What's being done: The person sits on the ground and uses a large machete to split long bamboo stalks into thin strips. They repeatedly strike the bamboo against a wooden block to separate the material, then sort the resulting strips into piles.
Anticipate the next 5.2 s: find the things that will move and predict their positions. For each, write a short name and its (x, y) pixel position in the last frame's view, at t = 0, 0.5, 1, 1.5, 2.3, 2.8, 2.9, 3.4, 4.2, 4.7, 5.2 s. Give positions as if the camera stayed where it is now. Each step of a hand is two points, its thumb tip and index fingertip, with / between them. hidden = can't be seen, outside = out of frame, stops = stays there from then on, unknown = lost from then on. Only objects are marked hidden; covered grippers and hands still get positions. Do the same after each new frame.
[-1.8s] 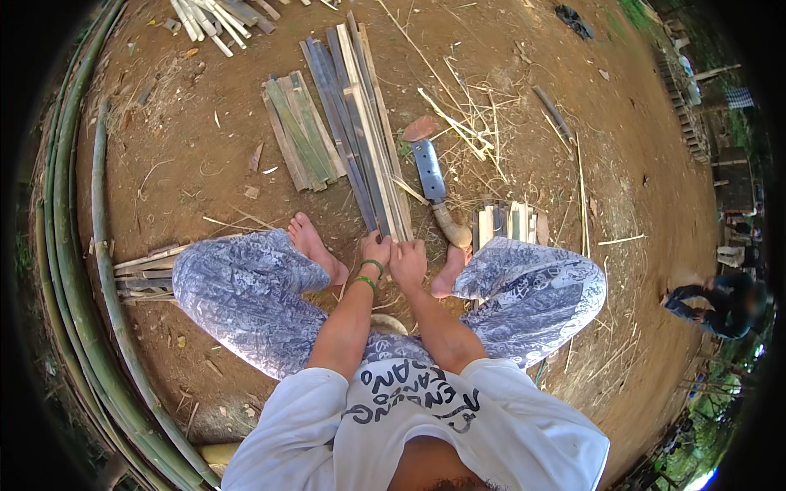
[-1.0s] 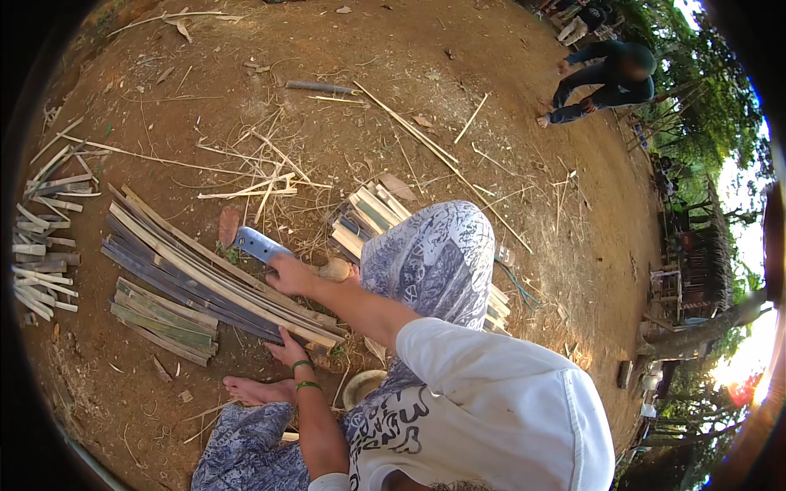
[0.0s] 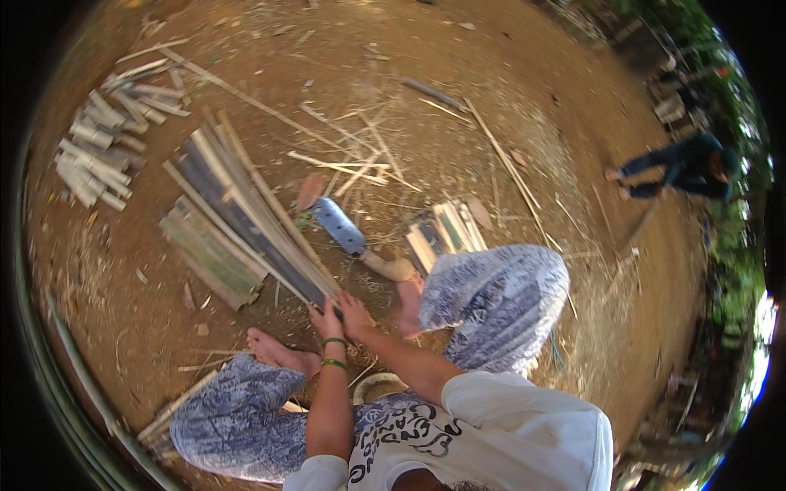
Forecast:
long bamboo strip with one dark face: hidden (174, 410) (174, 410) (174, 410) (174, 410) (174, 410) (165, 418) (162, 405) (149, 303) (90, 273) (228, 334)
bundle of long bamboo strips: (255, 218) (246, 223) (246, 226) (258, 233) (259, 245) stops
left hand: (324, 295)/(307, 299) (333, 292)/(306, 299) (332, 294)/(304, 295) (330, 299)/(300, 294) (131, 303)/(124, 309) (202, 378)/(207, 398) (209, 368)/(212, 391) (224, 334)/(231, 331) (202, 350)/(220, 352) (95, 345)/(55, 337) (188, 434)/(190, 441)
right hand: (337, 323)/(338, 290) (338, 317)/(337, 283) (339, 311)/(342, 288) (348, 291)/(348, 288) (353, 293)/(361, 277) (351, 292)/(358, 273) (353, 288)/(360, 269) (293, 293)/(294, 269) (283, 280)/(289, 269) (287, 251)/(293, 262) (356, 169)/(359, 172)

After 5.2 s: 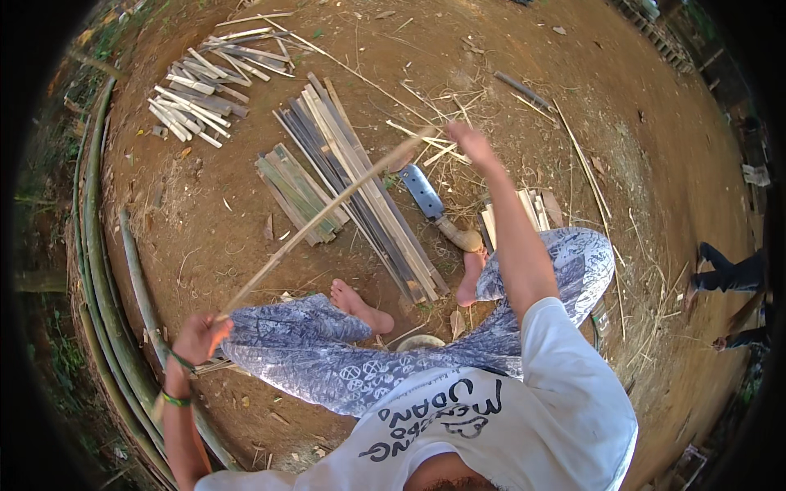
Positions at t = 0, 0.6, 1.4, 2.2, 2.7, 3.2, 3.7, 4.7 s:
machete with wooden handle: (429, 201) (432, 211) (355, 219) (412, 117) (381, 220) (431, 114) (375, 231) (403, 154)
long bamboo strip with one dark face: (301, 233) (315, 216) (341, 236) (361, 322) (349, 288) (365, 316) (309, 299) (332, 335)
left hand: (229, 326)/(228, 335) (322, 266)/(318, 241) (378, 255)/(359, 197) (382, 290)/(362, 240) (381, 302)/(361, 253) (385, 335)/(369, 288) (368, 334)/(350, 289) (373, 371)/(354, 328)
right hand: (437, 139)/(440, 144) (424, 212)/(433, 214) (414, 229)/(414, 218) (454, 170)/(448, 150) (446, 203)/(436, 190) (478, 159)/(475, 156) (443, 211)/(440, 204) (471, 147)/(465, 138)

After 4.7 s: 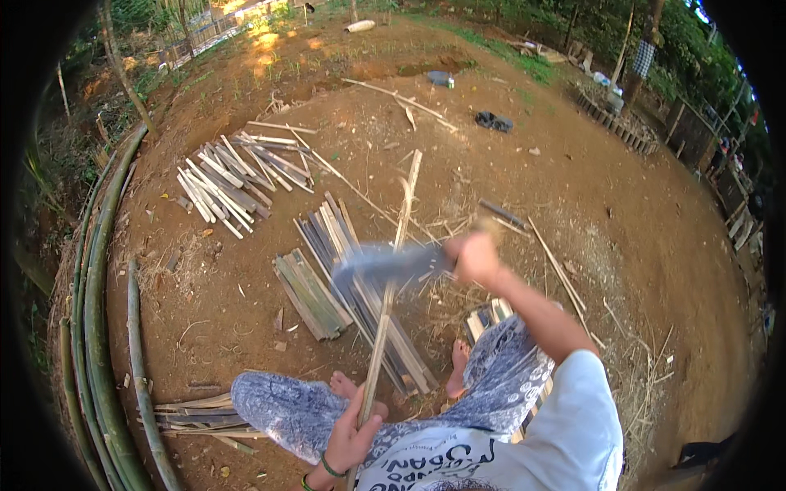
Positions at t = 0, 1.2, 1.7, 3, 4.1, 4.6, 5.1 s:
machete with wooden handle: (409, 261) (408, 270) (412, 253) (490, 161) (380, 303) (406, 249) (388, 325)
long bamboo strip with one dark face: (384, 319) (391, 307) (398, 310) (385, 303) (386, 280) (389, 307) (382, 291)
left hand: (379, 416)/(366, 383) (370, 372)/(386, 364) (373, 368)/(382, 382) (349, 417)/(351, 437) (370, 345)/(378, 368) (372, 361)/(377, 381) (365, 362)/(375, 384)
right hand: (458, 255)/(454, 249) (435, 294)/(444, 290) (446, 287)/(442, 269) (498, 193)/(501, 194) (436, 294)/(431, 280) (444, 283)/(440, 273) (443, 305)/(438, 293)

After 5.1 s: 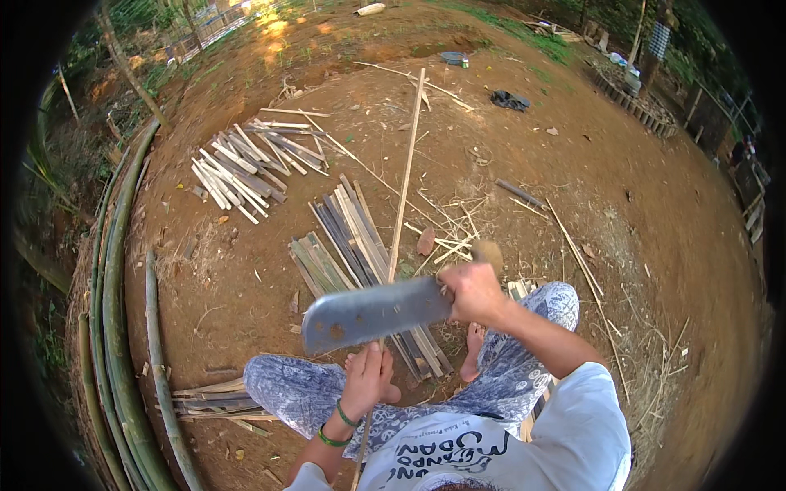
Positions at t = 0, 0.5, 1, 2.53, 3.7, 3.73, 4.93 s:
machete with wooden handle: (399, 307) (395, 312) (441, 198) (434, 227) (502, 147) (501, 148) (418, 212)
long bamboo strip with one dark face: (393, 273) (392, 276) (391, 299) (397, 291) (330, 257) (315, 226) (286, 327)
left hand: (374, 345)/(384, 367) (373, 351)/(384, 373) (364, 388)/(372, 408) (379, 382)/(386, 393) (301, 389)/(301, 397) (281, 377)/(282, 386) (336, 276)/(339, 260)
right hand: (455, 288)/(450, 274) (450, 289)/(452, 279) (484, 209)/(480, 198) (479, 241)/(478, 234) (503, 183)/(508, 193) (499, 186)/(505, 196) (386, 214)/(389, 223)

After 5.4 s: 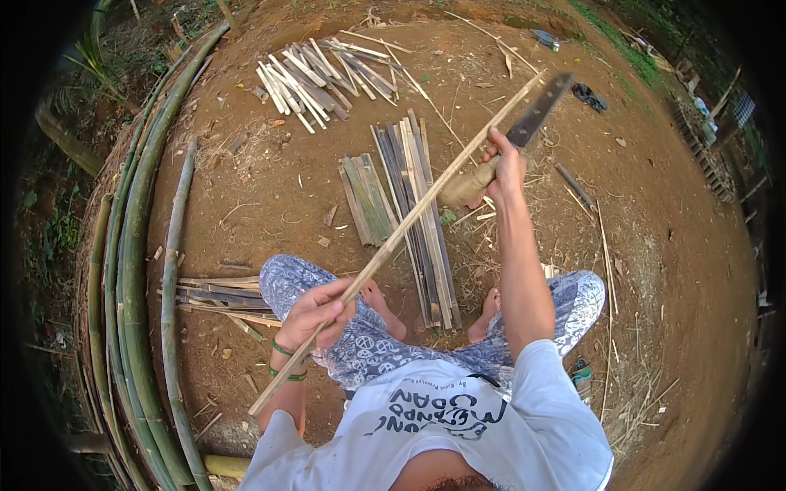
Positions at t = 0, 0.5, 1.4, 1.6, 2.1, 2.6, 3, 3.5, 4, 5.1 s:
machete with wooden handle: (524, 128) (451, 165) (478, 150) (445, 208) (544, 132) (524, 147) (429, 220) (457, 180) (583, 119) (460, 185)
long bamboo strip with one dark face: (405, 226) (388, 153) (455, 199) (462, 185) (456, 210) (437, 196) (443, 185) (438, 199) (447, 241) (435, 196)
left hand: (344, 298)/(365, 276) (389, 211)/(381, 182) (415, 287)/(410, 245) (414, 290)/(413, 247) (375, 343)/(376, 303) (395, 281)/(402, 275) (415, 254)/(418, 239) (409, 272)/(412, 242) (362, 356)/(368, 330) (409, 251)/(421, 253)
right hand: (494, 133)/(495, 141) (480, 198)/(482, 195) (493, 195)/(495, 190) (490, 212)/(492, 206) (560, 166)/(561, 162) (544, 181)/(542, 182) (477, 235)/(481, 224) (501, 212)/(503, 203) (593, 154)/(598, 156) (489, 213)/(500, 210)

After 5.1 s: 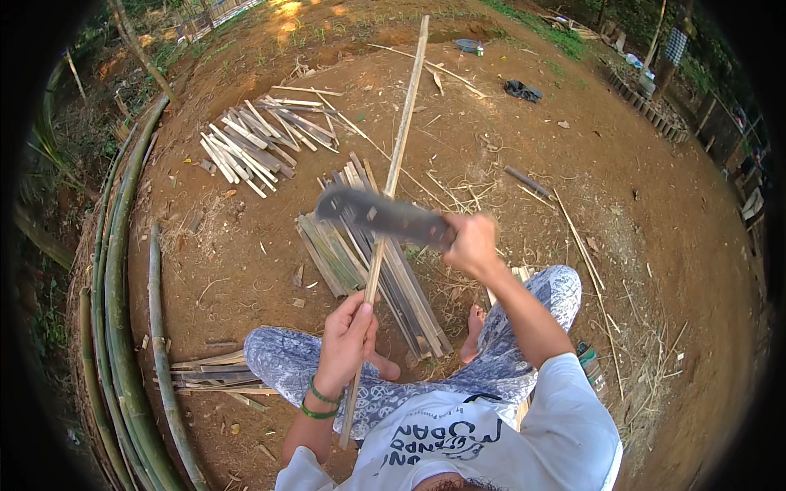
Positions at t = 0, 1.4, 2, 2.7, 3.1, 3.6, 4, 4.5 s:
machete with wooden handle: (405, 222) (439, 206) (496, 128) (396, 257) (415, 229) (482, 123) (410, 255) (447, 182)
long bamboo strip with one dark face: (381, 243) (388, 250) (417, 276) (406, 224) (398, 261) (401, 277) (392, 282) (383, 277)
left hand: (370, 302)/(382, 301) (358, 382)/(360, 373) (369, 388)/(369, 378) (389, 297)/(402, 309) (379, 334)/(387, 349) (366, 373)/(374, 386) (369, 362)/(374, 380) (356, 350)/(361, 379)
right hand: (440, 242)/(450, 235) (483, 205)/(485, 197) (479, 157)/(480, 175) (446, 242)/(448, 231) (470, 218)/(473, 208) (506, 168)/(508, 163) (464, 245)/(461, 234) (485, 205)/(482, 195)

